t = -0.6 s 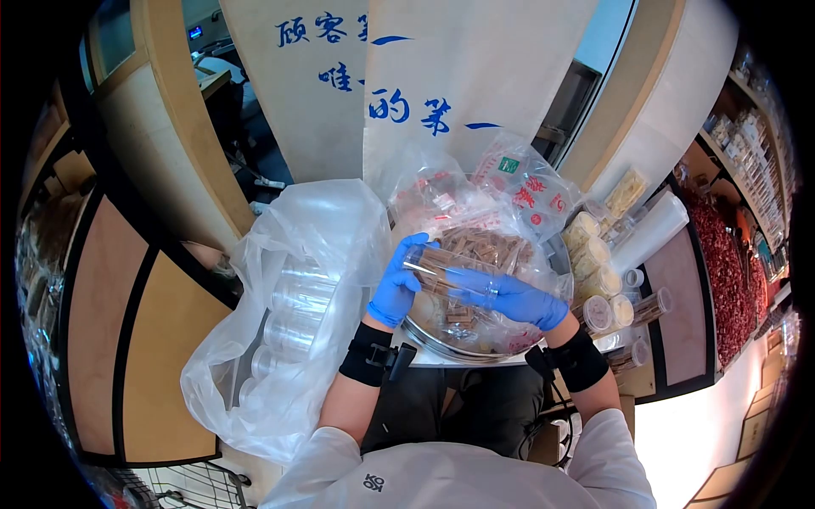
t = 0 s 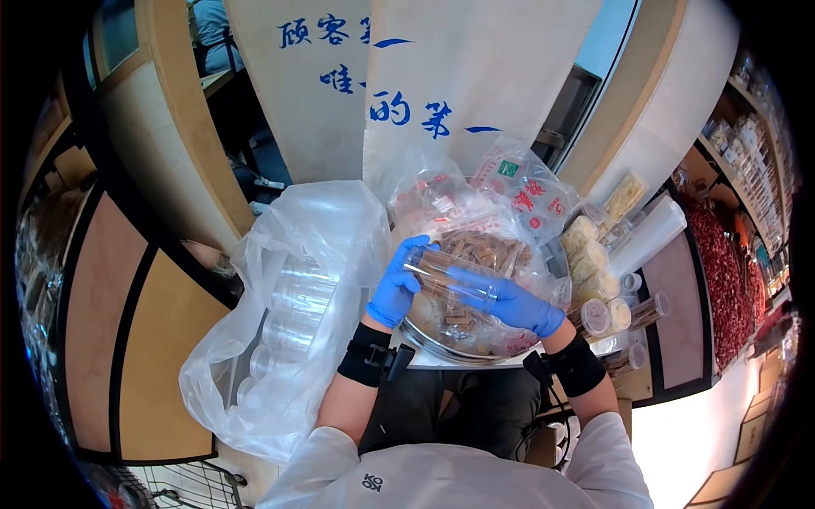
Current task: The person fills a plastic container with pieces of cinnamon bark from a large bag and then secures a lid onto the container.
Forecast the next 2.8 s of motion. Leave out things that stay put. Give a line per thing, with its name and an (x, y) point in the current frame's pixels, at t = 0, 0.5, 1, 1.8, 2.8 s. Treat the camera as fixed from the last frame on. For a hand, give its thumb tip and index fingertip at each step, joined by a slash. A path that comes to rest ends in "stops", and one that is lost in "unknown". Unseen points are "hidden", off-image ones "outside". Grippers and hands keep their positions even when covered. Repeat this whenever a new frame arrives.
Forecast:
clear plastic jar with cinnamon bark: (451, 277) (451, 275) (450, 276) (444, 256) (441, 255)
left hand: (413, 283)/(427, 238) (413, 284)/(426, 237) (412, 284)/(427, 238) (399, 272)/(404, 227) (397, 272)/(399, 226)
right hand: (468, 302)/(451, 276) (470, 300)/(457, 276) (468, 298)/(449, 276) (470, 273)/(466, 265) (482, 293)/(482, 291)

